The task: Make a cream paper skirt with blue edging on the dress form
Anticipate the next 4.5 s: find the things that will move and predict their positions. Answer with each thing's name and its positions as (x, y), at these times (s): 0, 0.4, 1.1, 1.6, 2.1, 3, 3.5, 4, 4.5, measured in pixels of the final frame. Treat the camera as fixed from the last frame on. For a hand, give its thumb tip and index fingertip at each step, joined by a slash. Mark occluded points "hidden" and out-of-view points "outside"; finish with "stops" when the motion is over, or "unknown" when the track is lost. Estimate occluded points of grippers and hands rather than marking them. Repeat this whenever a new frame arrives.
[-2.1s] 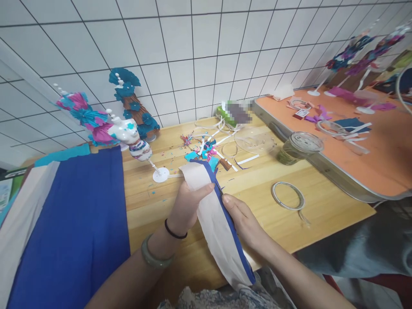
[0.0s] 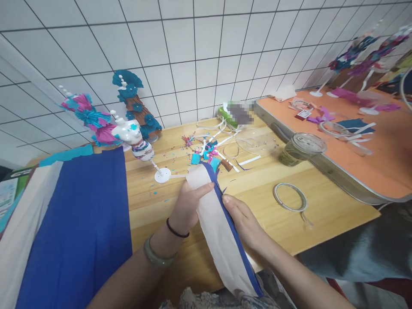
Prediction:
right hand: (223, 197)/(224, 213) (223, 194)/(217, 209) (225, 191)/(212, 202) (225, 191)/(216, 204) (223, 192)/(217, 206) (221, 195)/(215, 208) (221, 194)/(214, 209) (222, 196)/(210, 207) (223, 192)/(214, 207)

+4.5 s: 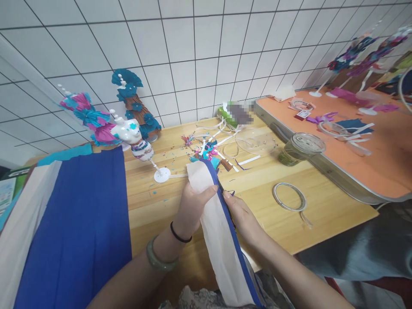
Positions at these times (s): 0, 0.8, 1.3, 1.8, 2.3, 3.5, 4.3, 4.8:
left hand: (220, 185)/(214, 175) (219, 184)/(213, 174) (219, 185)/(213, 174) (219, 186)/(212, 175) (220, 186)/(214, 175) (217, 182)/(212, 173) (212, 179)/(207, 169) (209, 177)/(201, 166)
right hand: (223, 192)/(214, 206) (224, 191)/(212, 205) (222, 191)/(214, 206) (221, 190)/(215, 207) (222, 190)/(217, 208) (221, 190)/(213, 203) (220, 194)/(216, 213) (221, 194)/(223, 216)

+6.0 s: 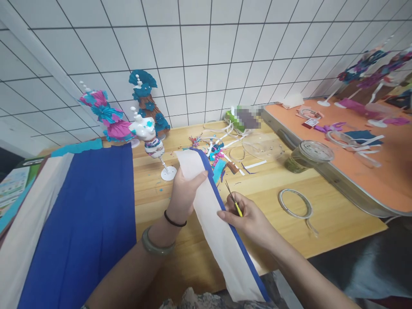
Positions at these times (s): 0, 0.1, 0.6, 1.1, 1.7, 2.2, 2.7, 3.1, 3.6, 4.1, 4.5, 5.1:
yellow-handled thread snips: (234, 203) (234, 204) (238, 208) (244, 205) (235, 188) (236, 184) (247, 177) (238, 193) (230, 205) (230, 205) (230, 207) (223, 199)
thin blue paper offcut: hidden hidden hidden hidden hidden (223, 183) (231, 193) (228, 202) hidden hidden hidden hidden
left hand: (210, 172)/(200, 162) (209, 170)/(200, 161) (212, 174)/(203, 164) (215, 176)/(207, 166) (220, 182)/(216, 169) (216, 180)/(212, 166) (214, 177)/(208, 164) (213, 177)/(206, 163) (214, 177)/(207, 164) (210, 174)/(201, 161) (211, 174)/(206, 164) (212, 172)/(204, 161)
right hand: (219, 211)/(232, 212) (220, 213)/(232, 213) (225, 218)/(237, 219) (230, 211)/(237, 214) (221, 196)/(233, 196) (224, 194)/(233, 192) (232, 185)/(242, 185) (233, 196)/(233, 208) (229, 198)/(233, 217) (232, 197)/(229, 214) (232, 201)/(236, 219) (224, 192)/(225, 209)

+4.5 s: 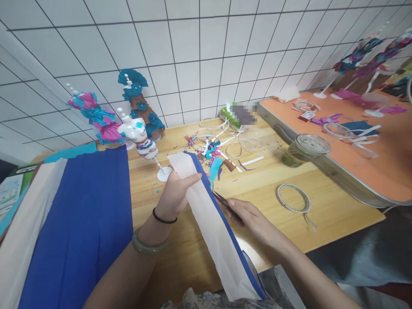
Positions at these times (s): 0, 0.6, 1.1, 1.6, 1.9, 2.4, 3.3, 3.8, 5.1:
cream paper strip with blue edging: (212, 222) (210, 223) (205, 222) (207, 224) (206, 223) (207, 224) (208, 226) (209, 226) (206, 228)
yellow-handled thread snips: (227, 206) (219, 198) (213, 194) (215, 196) (214, 195) (215, 193) (214, 193) (215, 193) (212, 196)
right hand: (227, 200)/(233, 218) (219, 192)/(222, 208) (214, 188)/(212, 203) (215, 191)/(204, 196) (213, 188)/(203, 194) (215, 186)/(205, 191) (214, 185)/(204, 190) (215, 185)/(206, 193) (212, 189)/(206, 200)

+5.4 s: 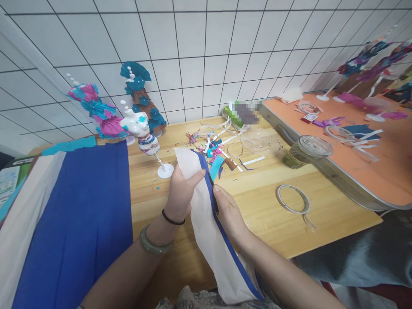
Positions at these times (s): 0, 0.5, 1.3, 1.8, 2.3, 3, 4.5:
right hand: (214, 186)/(206, 195) (214, 181)/(203, 185) (213, 182)/(204, 190) (214, 183)/(205, 191) (214, 183)/(207, 192) (213, 184)/(205, 193) (211, 179)/(201, 183)

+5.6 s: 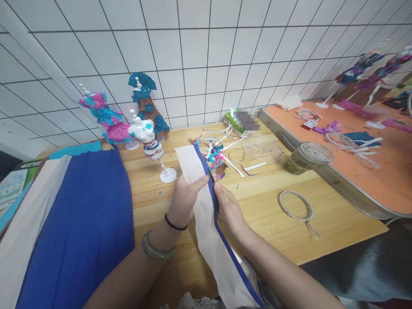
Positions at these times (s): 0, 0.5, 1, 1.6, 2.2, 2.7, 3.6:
thin blue paper offcut: hidden hidden hidden hidden (214, 188) (218, 208) (218, 213)
left hand: (211, 176)/(205, 167) (212, 176)/(206, 167) (213, 176)/(206, 168) (206, 169)/(209, 166) stops

